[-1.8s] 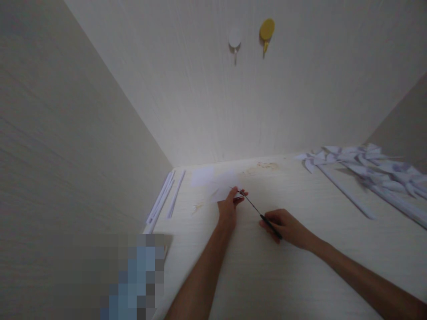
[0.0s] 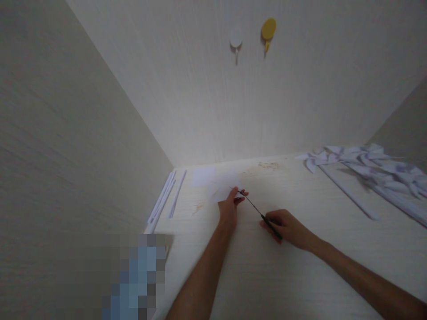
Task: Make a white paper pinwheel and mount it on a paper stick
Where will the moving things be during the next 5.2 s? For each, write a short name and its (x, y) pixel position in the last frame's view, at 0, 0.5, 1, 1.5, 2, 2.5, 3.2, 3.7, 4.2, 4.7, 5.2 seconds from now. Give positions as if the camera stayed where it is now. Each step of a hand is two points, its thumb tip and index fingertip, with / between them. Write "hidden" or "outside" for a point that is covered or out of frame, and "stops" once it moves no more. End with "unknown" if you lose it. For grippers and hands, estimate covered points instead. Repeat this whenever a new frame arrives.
black-handled scissors: (262, 216) (262, 216) (262, 215) (267, 205) (282, 195) (281, 196) (282, 196) (283, 197) (297, 189) (297, 188) (289, 192)
white paper square with diagonal slits: (225, 186) (226, 186) (226, 186) (230, 186) (250, 193) (250, 192) (252, 192) (254, 193) (256, 187) (251, 185) (256, 186)
left hand: (238, 187)/(237, 188) (238, 188)/(238, 187) (237, 188)/(238, 188) (242, 189)/(243, 190) (263, 204)/(263, 201) (263, 203)/(261, 199) (262, 203)/(260, 202) (252, 195)/(250, 191) (249, 193)/(248, 192) (254, 197)/(253, 192) (259, 199)/(257, 193)
right hand: (260, 224)/(274, 235) (259, 223)/(273, 234) (259, 222)/(274, 234) (261, 215)/(270, 221) (267, 206)/(272, 206) (266, 211)/(271, 208) (266, 209)/(271, 206) (264, 209)/(273, 208) (275, 198)/(283, 197) (278, 193)/(281, 196) (269, 201)/(276, 201)

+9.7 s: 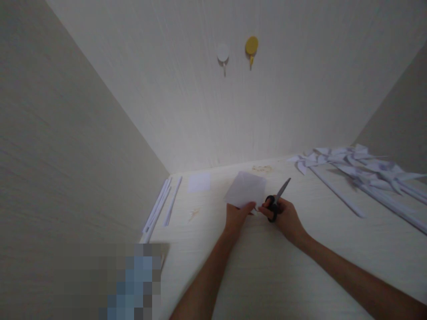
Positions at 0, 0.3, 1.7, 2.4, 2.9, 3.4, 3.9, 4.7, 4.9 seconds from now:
black-handled scissors: (276, 198) (276, 200) (258, 217) stops
white paper square with diagonal slits: (246, 191) (244, 190) (218, 186) stops
left hand: (255, 202)/(251, 199) (254, 202)/(251, 198) (230, 192)/(229, 191) stops
right hand: (259, 208)/(266, 208) (257, 210)/(264, 208) (257, 227)/(269, 230) stops

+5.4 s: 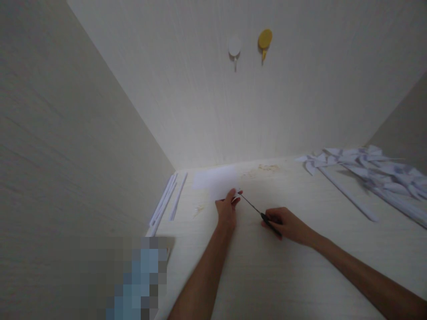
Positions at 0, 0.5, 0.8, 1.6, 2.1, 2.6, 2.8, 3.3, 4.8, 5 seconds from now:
black-handled scissors: (262, 214) (287, 193) (287, 193) (283, 197) (283, 197) (285, 196) (286, 197) (294, 195) (264, 201) (276, 197)
white paper square with diagonal slits: (223, 182) (253, 189) (256, 190) (254, 189) (255, 189) (255, 191) (254, 193) (254, 197) (235, 189) (236, 189)
left hand: (235, 190)/(232, 188) (261, 204)/(258, 199) (263, 206)/(260, 199) (263, 205)/(258, 199) (264, 205)/(260, 199) (255, 199)/(252, 197) (242, 191)/(242, 193) (250, 198)/(246, 193) (233, 190)/(229, 186) (236, 190)/(231, 187)
right hand: (262, 225)/(273, 229) (268, 204)/(273, 206) (268, 205)/(274, 206) (265, 211)/(272, 208) (265, 211)/(272, 208) (266, 209)/(273, 206) (266, 208)/(274, 205) (270, 203)/(277, 201) (266, 185)/(262, 188) (261, 193)/(259, 200)

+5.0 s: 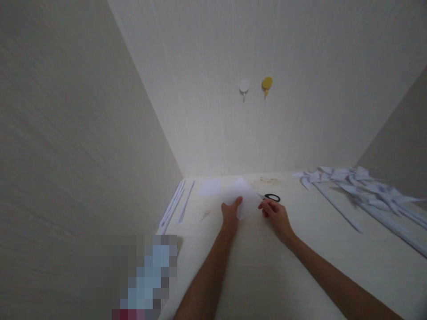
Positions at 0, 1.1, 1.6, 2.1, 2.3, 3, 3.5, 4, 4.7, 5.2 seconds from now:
white paper square with diagonal slits: (241, 196) (256, 195) (253, 211) (252, 208) (245, 205) (247, 202) (243, 196) (250, 199) (256, 202) (258, 202)
left hand: (241, 197)/(236, 194) (240, 196)/(241, 197) (239, 195)/(244, 200) (235, 195)/(236, 200) (230, 193)/(232, 197) (244, 199)/(244, 198) (240, 196)/(239, 197) (250, 200)/(249, 199) (255, 203)/(254, 203) (256, 205)/(256, 206)
right hand: (263, 201)/(260, 207) (260, 202)/(260, 202) (260, 208)/(257, 204) (259, 211)/(256, 209) (257, 209)/(257, 210) (262, 201)/(264, 208) (254, 218)/(250, 208) (258, 207)/(260, 209) (260, 204)/(265, 208) (261, 202)/(266, 207)

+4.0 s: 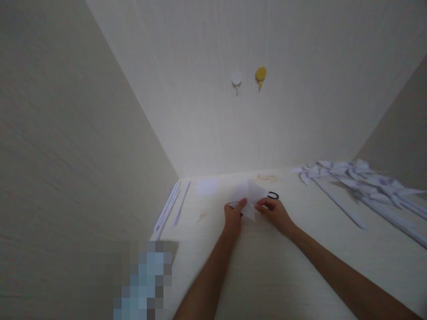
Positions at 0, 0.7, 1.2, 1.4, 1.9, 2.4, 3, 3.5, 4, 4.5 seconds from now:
white paper square with diagonal slits: (248, 198) (254, 202) (255, 201) (256, 203) (253, 213) (249, 206) (246, 201) stops
left hand: (247, 200)/(246, 199) (253, 203)/(252, 203) (254, 204)/(253, 205) (255, 207)/(254, 207) (250, 213)/(248, 216) (245, 206)/(244, 207) (243, 200)/(243, 199) (248, 201)/(247, 203) (251, 202)/(250, 202) (252, 203)/(252, 203)
right hand: (255, 207)/(258, 209) (258, 203)/(263, 207) (258, 202)/(265, 206) (258, 203)/(264, 208) (255, 211)/(260, 214) (258, 204)/(257, 198) (252, 215)/(252, 210) (258, 201)/(255, 204) (255, 204)/(255, 209) (256, 203)/(254, 209)

